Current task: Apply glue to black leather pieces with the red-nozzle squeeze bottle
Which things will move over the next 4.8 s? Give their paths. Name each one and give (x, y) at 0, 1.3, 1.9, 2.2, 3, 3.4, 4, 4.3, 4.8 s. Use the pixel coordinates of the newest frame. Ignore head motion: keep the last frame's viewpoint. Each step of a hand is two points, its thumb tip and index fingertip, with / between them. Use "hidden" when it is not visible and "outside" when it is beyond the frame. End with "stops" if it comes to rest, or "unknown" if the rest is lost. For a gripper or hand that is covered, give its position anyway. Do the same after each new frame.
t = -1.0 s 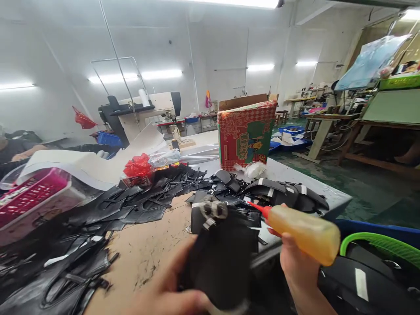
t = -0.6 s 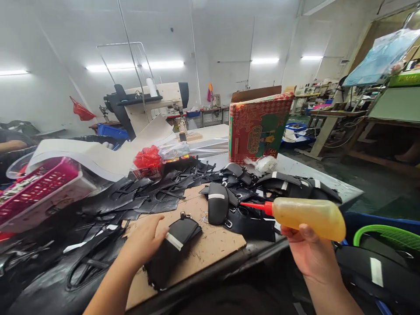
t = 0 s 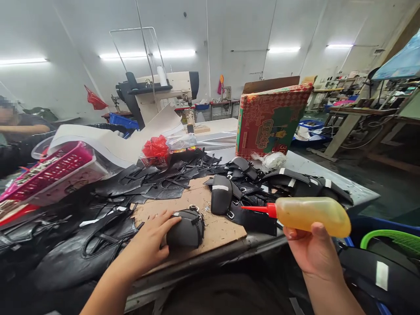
red-nozzle glue squeeze bottle: (310, 215) (313, 238) (296, 234) (296, 233) (294, 231) (294, 228) (293, 236) (291, 246) (314, 262)
stack of black buckled leather pieces: (180, 232) (166, 235) stops
black leather piece with white strip: hidden (189, 239) (193, 251) (194, 252) (198, 257) (194, 252) (191, 247) (191, 243) (193, 243)
left hand: (160, 244)/(179, 219) (192, 246)/(193, 245) (196, 255)/(199, 240) (198, 257)/(200, 237) (203, 264)/(201, 241) (200, 261)/(193, 260) (198, 249)/(200, 233) (199, 250)/(202, 245) (202, 248)/(203, 244)
right hand: (315, 223)/(305, 208) (321, 263)/(299, 225) (288, 250)/(283, 220) (287, 247)/(285, 224) (289, 247)/(285, 220) (290, 241)/(283, 210) (290, 247)/(284, 222) (290, 264)/(283, 240) (308, 284)/(312, 239)

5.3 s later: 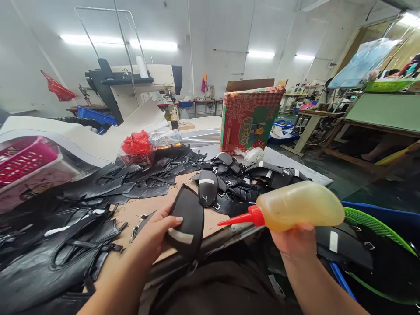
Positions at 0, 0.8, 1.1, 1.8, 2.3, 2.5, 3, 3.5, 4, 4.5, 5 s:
red-nozzle glue squeeze bottle: (297, 207) (290, 198) (289, 202) (288, 204) (293, 214) (295, 218) (291, 227) (284, 222) (304, 206) (307, 208) (294, 204)
black leather piece with white strip: (186, 222) (197, 253) (196, 249) (194, 241) (192, 230) (191, 229) (189, 230) (189, 219) (111, 198) (157, 186) (180, 180)
left hand: (186, 220)/(189, 201) (192, 245)/(204, 217) (197, 243)/(206, 215) (195, 232)/(199, 206) (193, 220)/(195, 199) (191, 219)/(195, 200) (188, 218)/(193, 200) (189, 210)/(188, 195) (101, 194)/(103, 184) unknown
right hand: (305, 220)/(298, 197) (282, 210)/(280, 191) (285, 213)/(288, 186) (285, 213)/(288, 181) (280, 228)/(284, 208) (279, 233)/(285, 214) (269, 246)/(276, 222) (279, 239)/(264, 210) (313, 203)/(294, 198) (309, 210)/(296, 201) (297, 204)/(285, 197)

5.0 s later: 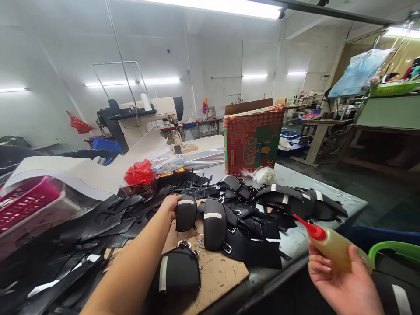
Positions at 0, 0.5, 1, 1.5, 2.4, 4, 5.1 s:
red-nozzle glue squeeze bottle: (335, 249) (323, 253) (294, 259) (290, 274) (301, 291) hidden (380, 283)
black leather piece with white strip: (186, 213) (185, 222) stops
black leather piece with white strip: hidden (171, 275) (163, 301) (175, 301) outside (169, 314) outside
left hand: (181, 190)/(182, 191) (165, 286)/(170, 262) outside (192, 305)/(192, 312) outside outside/(186, 313) (224, 311)/(217, 293)
right hand: (339, 249)/(318, 238) (326, 250)/(304, 242) (300, 255)/(279, 247) (293, 298)/(278, 259) outside/(282, 269) unknown

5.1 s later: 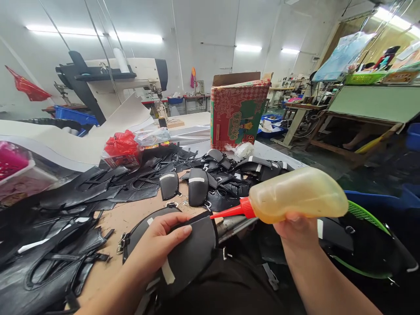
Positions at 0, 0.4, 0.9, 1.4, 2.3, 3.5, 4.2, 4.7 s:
red-nozzle glue squeeze bottle: (295, 196) (291, 198) (283, 204) (295, 211) (289, 229) hidden (301, 201) (295, 199)
black leather piece with white strip: (189, 252) (188, 254) (185, 250) (184, 233) (181, 228) (159, 208) (162, 177) (161, 179)
left hand: (197, 229)/(193, 223) (199, 231)/(197, 221) (193, 223)/(190, 214) (184, 207)/(178, 203) (180, 205)/(174, 199) (148, 192)/(149, 187) (146, 169)/(143, 167) (135, 184)/(132, 178)
right hand: (287, 210)/(293, 180) (277, 213)/(297, 188) (276, 217)/(282, 192) (276, 225)/(287, 205) (275, 246)/(284, 221) unknown

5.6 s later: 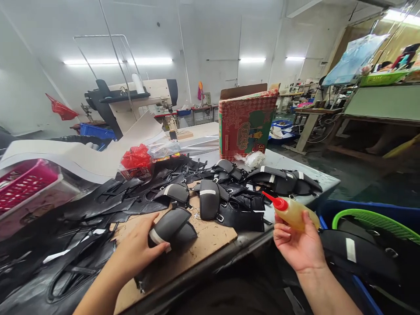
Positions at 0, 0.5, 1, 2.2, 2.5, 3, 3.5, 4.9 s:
red-nozzle glue squeeze bottle: (295, 215) (294, 216) (380, 218) (419, 232) outside (349, 217) (315, 219) (277, 227)
black leather piece with white strip: (165, 229) (147, 216) hidden (290, 203) (284, 249) (237, 285) (211, 244) (231, 236)
left hand: (164, 239)/(159, 214) (155, 209)/(147, 202) unknown
right hand: (300, 211)/(282, 209) (299, 209)/(281, 208) (404, 221)/(356, 207) outside/(389, 219) outside/(394, 217) (377, 226)/(337, 208) (327, 239)/(309, 207) (295, 226)/(269, 212)

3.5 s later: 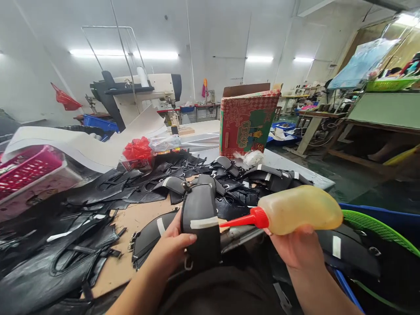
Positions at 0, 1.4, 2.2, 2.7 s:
red-nozzle glue squeeze bottle: (297, 210) (263, 216) (306, 221) (309, 220)
black leather piece with white strip: (201, 226) (217, 219) (198, 236) (198, 234)
left hand: (199, 233)/(199, 210) (223, 219)/(228, 208) (204, 230)/(199, 215) (204, 227)/(201, 221)
right hand: (304, 226)/(293, 200) (278, 215)/(258, 204) (292, 241)/(302, 204) (296, 237)/(303, 204)

